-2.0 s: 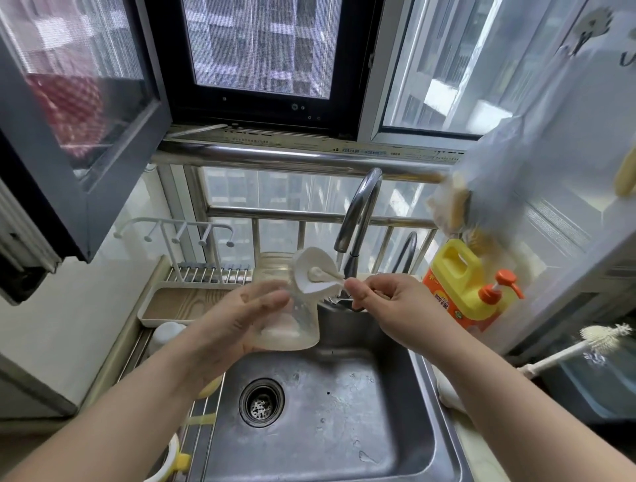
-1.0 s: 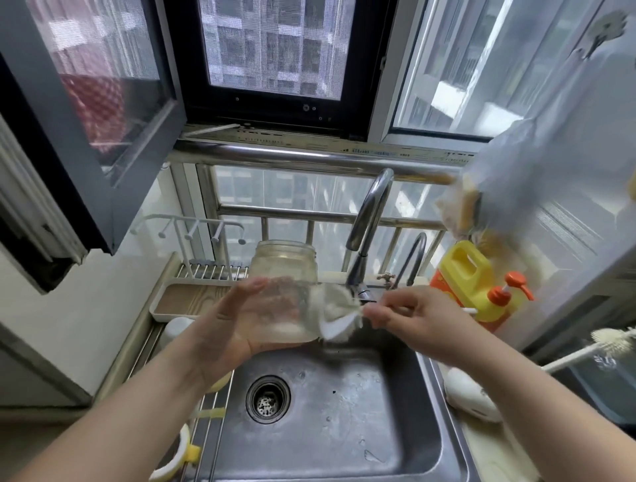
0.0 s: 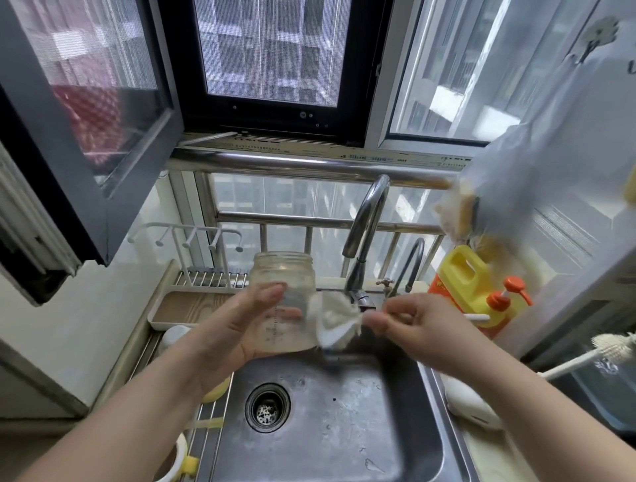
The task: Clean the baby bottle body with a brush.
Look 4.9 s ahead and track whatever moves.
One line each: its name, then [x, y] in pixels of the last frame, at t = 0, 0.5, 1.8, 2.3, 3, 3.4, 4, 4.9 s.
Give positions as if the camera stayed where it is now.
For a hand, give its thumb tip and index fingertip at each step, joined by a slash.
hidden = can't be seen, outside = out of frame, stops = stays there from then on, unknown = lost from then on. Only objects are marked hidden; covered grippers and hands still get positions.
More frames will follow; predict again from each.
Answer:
clear baby bottle body: [282, 304] [281, 292] [291, 293] [298, 289] [286, 310] [288, 290] [289, 291] [291, 285]
white round-headed brush: [348, 319] [326, 289] [330, 276] [351, 287] [355, 297] [354, 287] [350, 318] [337, 305]
left hand: [291, 303]/[308, 289] [280, 293]/[305, 282] [287, 294]/[310, 275] [282, 286]/[300, 281] [281, 306]/[311, 293] [267, 288]/[308, 284] [292, 299]/[306, 276] [291, 286]/[320, 272]
right hand: [361, 313]/[376, 334] [347, 294]/[347, 312] [351, 283]/[358, 310] [363, 290]/[363, 318] [366, 294]/[370, 317] [367, 291]/[362, 316] [369, 314]/[377, 331] [351, 301]/[355, 315]

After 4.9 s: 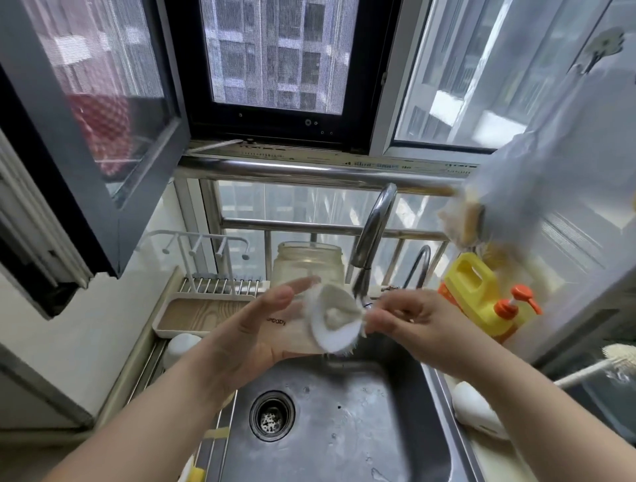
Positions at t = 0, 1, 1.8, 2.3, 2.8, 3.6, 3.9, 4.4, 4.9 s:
clear baby bottle body: [303, 297] [302, 313] [316, 305] [320, 306] [310, 309] [309, 311] [300, 318] [302, 311] [298, 316]
white round-headed brush: [349, 317] [368, 340] [376, 315] [357, 314] [380, 311] [352, 324] [350, 314] [361, 317] [372, 313]
left hand: [305, 300]/[330, 283] [316, 324]/[318, 296] [312, 309]/[324, 294] [324, 313]/[345, 299] [296, 305]/[328, 303] [313, 334]/[325, 296] [299, 336]/[323, 301] [284, 299]/[302, 294] [307, 328]/[314, 300]
right hand: [364, 313]/[366, 326] [387, 335]/[392, 345] [396, 316]/[398, 336] [380, 311]/[389, 331] [396, 307]/[396, 334] [373, 328]/[374, 348] [365, 318]/[361, 338] [385, 320]/[373, 337] [385, 315]/[391, 338]

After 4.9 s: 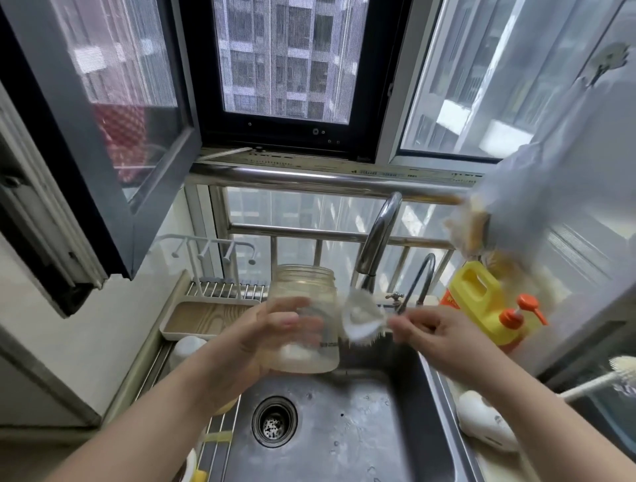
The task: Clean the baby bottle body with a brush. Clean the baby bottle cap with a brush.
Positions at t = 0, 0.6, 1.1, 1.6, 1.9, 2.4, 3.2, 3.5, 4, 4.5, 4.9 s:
clear baby bottle body: [302, 320] [256, 333] [163, 352] [137, 382] [149, 387] [146, 396] [147, 390] stops
white round-headed brush: [375, 318] [332, 326] [288, 359] [234, 360] [240, 365] [242, 364] [240, 335] [243, 336] [247, 337] [248, 336] [251, 328]
left hand: [311, 331]/[318, 305] [258, 342]/[287, 318] [183, 359]/[196, 314] [161, 393]/[140, 346] [169, 409]/[150, 358] [160, 406]/[137, 347] [196, 363]/[194, 333] [194, 357]/[193, 333] [203, 360]/[195, 339] [203, 358]/[197, 346] [198, 335]/[193, 327]
right hand: [388, 321]/[394, 344] [342, 324]/[352, 346] [302, 361]/[322, 387] [249, 358]/[266, 383] [256, 365]/[266, 393] [259, 363]/[266, 389] [256, 337]/[260, 360] [261, 339]/[261, 363] [264, 341]/[263, 364] [264, 338]/[263, 361] [266, 334]/[264, 356]

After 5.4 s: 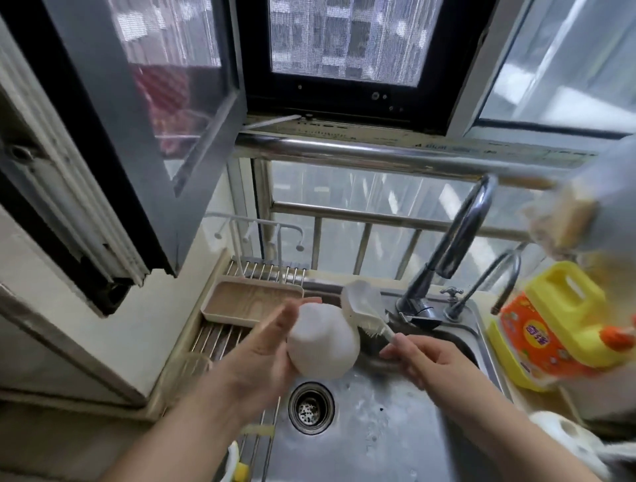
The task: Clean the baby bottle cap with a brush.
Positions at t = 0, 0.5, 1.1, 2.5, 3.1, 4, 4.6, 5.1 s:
white round-headed brush: [370, 311] [429, 349] [435, 342] [458, 317] [463, 351] [451, 296] [473, 278] [460, 333]
translucent white bottle cap: [323, 341] [369, 357] [389, 360] [388, 318] [406, 340] [393, 308] [414, 322] [400, 318]
left hand: [308, 303]/[328, 307] [374, 362]/[377, 359] [390, 373]/[376, 361] [368, 316]/[374, 309] [406, 349]/[391, 328] [394, 317]/[403, 301] [400, 330]/[384, 317] [393, 322]/[363, 308]
right hand: [391, 331]/[376, 354] [462, 362]/[456, 387] [462, 347]/[453, 352] [497, 329]/[491, 350] [527, 370]/[488, 371] [496, 316]/[473, 334] [509, 300]/[493, 317] [528, 367]/[475, 362]

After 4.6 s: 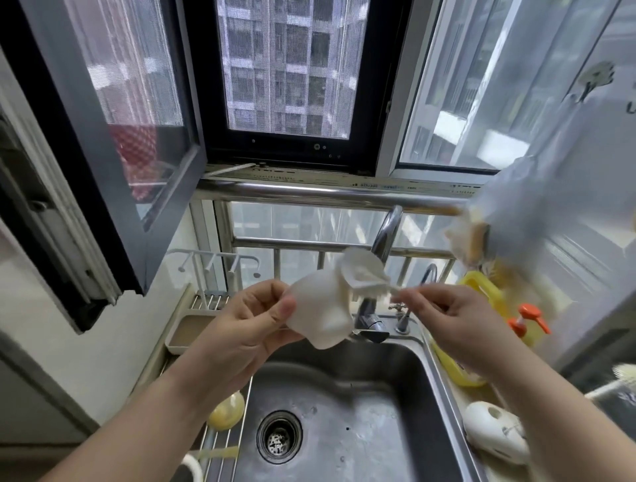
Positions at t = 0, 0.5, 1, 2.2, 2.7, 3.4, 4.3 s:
white round-headed brush: [373, 279] [357, 316] [370, 308] [389, 309] [393, 294] [375, 279] [387, 276]
translucent white bottle cap: [320, 308] [306, 303] [316, 307] [330, 311] [340, 312] [323, 293] [343, 305]
left hand: [302, 308]/[302, 308] [291, 299]/[284, 302] [322, 340]/[330, 299] [333, 326]/[340, 309] [328, 312]/[327, 315] [303, 298]/[295, 291] [338, 308]/[331, 309]
right hand: [396, 293]/[388, 307] [392, 329]/[373, 338] [400, 321]/[392, 337] [419, 317]/[401, 333] [417, 302]/[410, 320] [402, 291]/[388, 307] [414, 292]/[404, 308]

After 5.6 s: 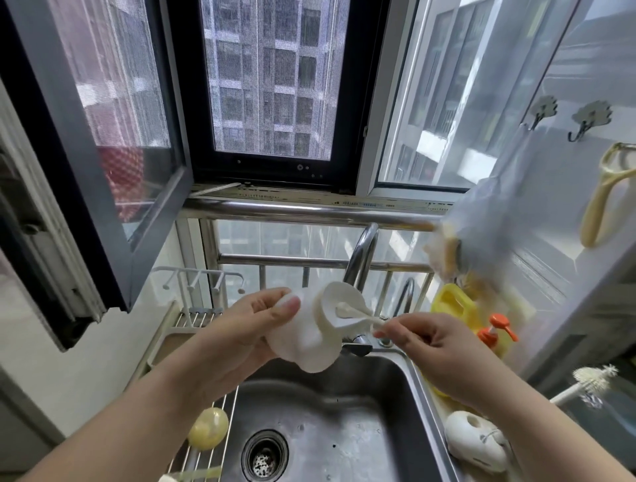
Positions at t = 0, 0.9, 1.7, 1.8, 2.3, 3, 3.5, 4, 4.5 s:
white round-headed brush: [354, 313] [356, 298] [356, 325] [363, 342] [355, 282] [353, 308] [341, 345] [365, 307] [351, 317]
translucent white bottle cap: [303, 331] [302, 321] [303, 337] [304, 330] [313, 313] [295, 319] [296, 337] [302, 317] [285, 292]
left hand: [311, 303]/[323, 312] [294, 328]/[284, 325] [308, 321]/[314, 327] [303, 326]/[303, 328] [298, 321]/[297, 317] [288, 311]/[316, 302] [306, 304]/[305, 331] [292, 328]/[293, 320] [265, 287]/[293, 261]
right hand: [388, 323]/[369, 333] [380, 304]/[372, 318] [385, 334]/[368, 343] [388, 342]/[380, 359] [391, 298]/[380, 312] [384, 321]/[369, 331] [369, 344]/[373, 365] [391, 315]/[378, 328] [368, 323]/[353, 345]

